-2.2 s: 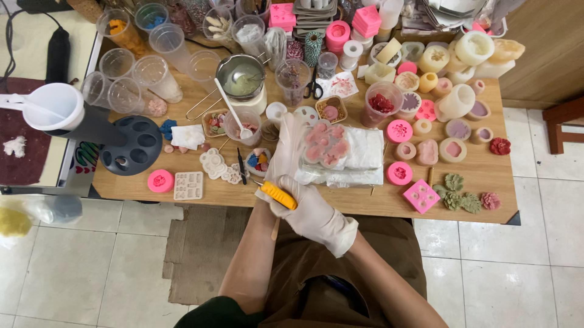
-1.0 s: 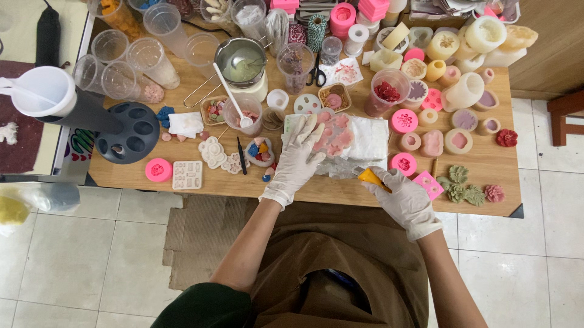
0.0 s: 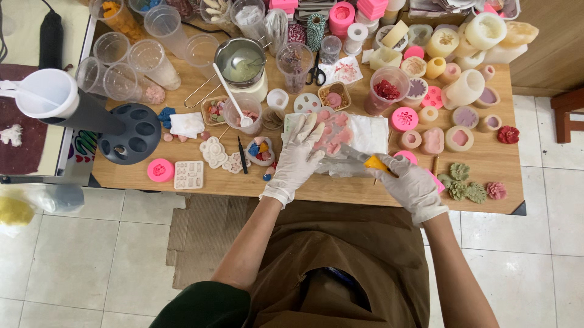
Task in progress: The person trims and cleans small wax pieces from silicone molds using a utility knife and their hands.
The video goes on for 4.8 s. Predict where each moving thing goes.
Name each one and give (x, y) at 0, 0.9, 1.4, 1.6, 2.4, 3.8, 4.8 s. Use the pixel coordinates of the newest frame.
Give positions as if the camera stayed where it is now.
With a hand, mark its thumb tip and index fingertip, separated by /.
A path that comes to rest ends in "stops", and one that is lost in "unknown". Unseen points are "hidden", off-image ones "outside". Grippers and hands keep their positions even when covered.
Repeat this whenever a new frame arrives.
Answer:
yellow utility knife: (376, 164) (379, 162) (380, 164) (378, 168) (371, 166) (363, 164) (357, 142)
left hand: (321, 154)/(321, 123) (337, 149)/(333, 144) (253, 117)/(253, 105) (309, 136)/(311, 117) (324, 153)/(329, 132) (333, 150)/(335, 131) (316, 132)/(330, 117)
right hand: (373, 175)/(377, 157) (376, 172)/(384, 158) (379, 174)/(385, 158) (376, 178)/(385, 160) (368, 175)/(376, 159) (357, 171)/(367, 157) (350, 152)/(361, 135)

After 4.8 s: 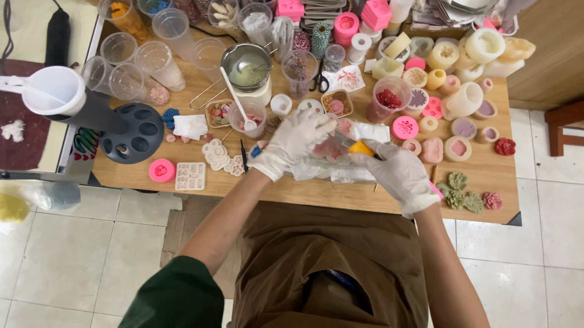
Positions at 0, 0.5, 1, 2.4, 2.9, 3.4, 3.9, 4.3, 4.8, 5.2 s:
yellow utility knife: (361, 149) (280, 121) (332, 120) (379, 169) (376, 170) (380, 168) (386, 160) (386, 161) (389, 161) (388, 154)
translucent silicone mold with pink wax flowers: (332, 141) (318, 140) (318, 140) (343, 137) stops
left hand: (321, 137)/(335, 123) (242, 119)/(247, 107) (265, 118)/(258, 120) (346, 166)/(358, 133) (346, 167)/(358, 133) (345, 167)/(360, 139) (346, 168)/(360, 141) (351, 169)/(361, 138) (350, 160)/(355, 126) (349, 161)/(357, 128)
right hand: (354, 158)/(365, 141) (276, 128)/(282, 117) (324, 130)/(333, 124) (376, 179)/(383, 164) (373, 180)/(383, 164) (377, 177)/(384, 162) (385, 168)/(387, 153) (384, 171)/(386, 153) (389, 171)/(392, 156) (388, 166)/(392, 149)

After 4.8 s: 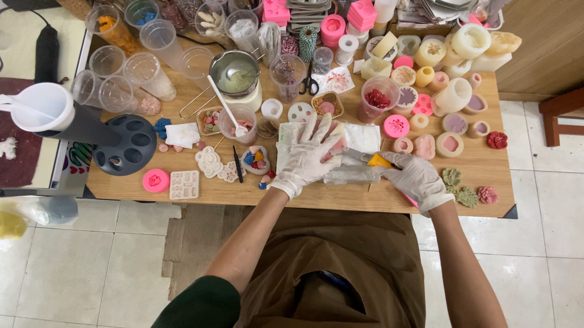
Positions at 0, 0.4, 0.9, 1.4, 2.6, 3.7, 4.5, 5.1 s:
yellow utility knife: (379, 161) (378, 155) (375, 153) (374, 146) (262, 119) (363, 182) (369, 181) (365, 177)
left hand: (339, 162)/(342, 129) (338, 163)/(344, 130) (338, 159)/(349, 136) (339, 154)/(344, 130) (244, 134)/(235, 114) (312, 166)/(318, 146) (322, 167)/(321, 163) (248, 126)/(249, 125)
right hand: (379, 171)/(381, 156) (378, 166)/(381, 150) (375, 163)/(380, 148) (375, 156)/(374, 142) (259, 126)/(271, 119) (361, 194)/(367, 178) (367, 191)/(374, 176) (363, 188)/(368, 172)

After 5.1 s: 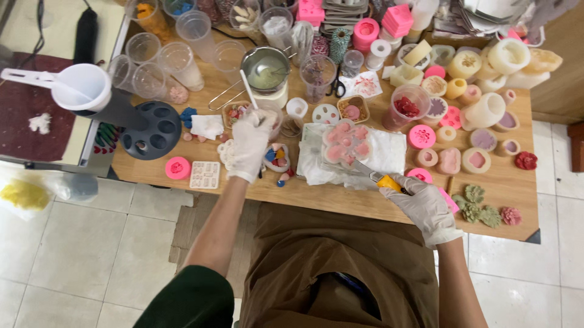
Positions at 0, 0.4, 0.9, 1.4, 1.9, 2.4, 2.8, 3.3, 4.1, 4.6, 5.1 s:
yellow utility knife: (388, 183) (384, 185) (375, 178) (374, 177) (372, 173) (370, 167) (369, 166) (365, 160) (320, 129) (400, 153) (393, 168)
left hand: (276, 121)/(277, 120) (277, 126)/(274, 120) (333, 157)/(342, 131) (331, 158)/(339, 133) (330, 157)/(342, 133) (329, 157)/(342, 132) (329, 157)/(341, 132) (326, 147)/(331, 120) (262, 101)/(265, 97) (287, 114)/(281, 114) (347, 166)/(329, 118)
right hand: (385, 193)/(391, 178) (381, 193)/(388, 178) (372, 186)/(378, 173) (371, 186)/(376, 173) (367, 181)/(373, 169) (364, 174)/(374, 164) (362, 171)/(370, 162) (360, 168)/(370, 156) (313, 137)/(325, 128) (392, 156)/(400, 153) (387, 166)/(383, 168)

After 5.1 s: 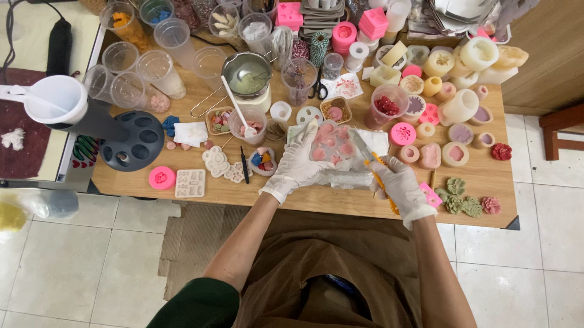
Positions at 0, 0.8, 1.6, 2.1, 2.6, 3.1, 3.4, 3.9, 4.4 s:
yellow utility knife: (378, 166) (388, 168) (391, 177) (393, 178) (387, 172) (385, 172) (381, 172) (381, 165) (380, 158)
left hand: (334, 166)/(313, 120) (325, 162)/(325, 120) (356, 137)/(356, 134) (353, 138)/(351, 135) (335, 119)/(334, 125) (250, 122)/(249, 116) (308, 127)/(306, 112) (342, 164)/(331, 117) (344, 169)/(340, 119)
right hand: (372, 165)/(369, 167) (385, 163)/(379, 164) (391, 174)/(386, 174) (392, 175)/(385, 176) (385, 168)/(379, 170) (383, 168)/(378, 169) (381, 167)/(378, 171) (381, 159)/(378, 166) (379, 157)/(374, 158)

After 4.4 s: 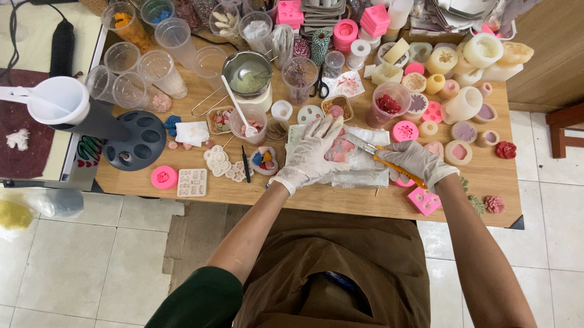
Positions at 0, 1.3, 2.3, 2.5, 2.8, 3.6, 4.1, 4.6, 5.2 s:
yellow utility knife: (381, 157) (370, 168) (366, 173) (365, 171) (364, 170) (362, 166) (362, 165) (365, 159) (277, 132)
left hand: (345, 167)/(341, 117) (344, 167)/(350, 130) (340, 160)/(331, 115) (340, 161)/(330, 115) (339, 161)/(330, 115) (340, 157)/(347, 128) (340, 156)/(345, 128) (334, 147)/(345, 120) (253, 129)/(254, 102)
right hand: (380, 156)/(375, 157) (366, 162)/(365, 176) (365, 165)/(359, 177) (364, 164)/(359, 179) (361, 160)/(360, 178) (357, 155)/(358, 172) (355, 152)/(356, 168) (355, 145)/(354, 160) (268, 122)/(281, 137)

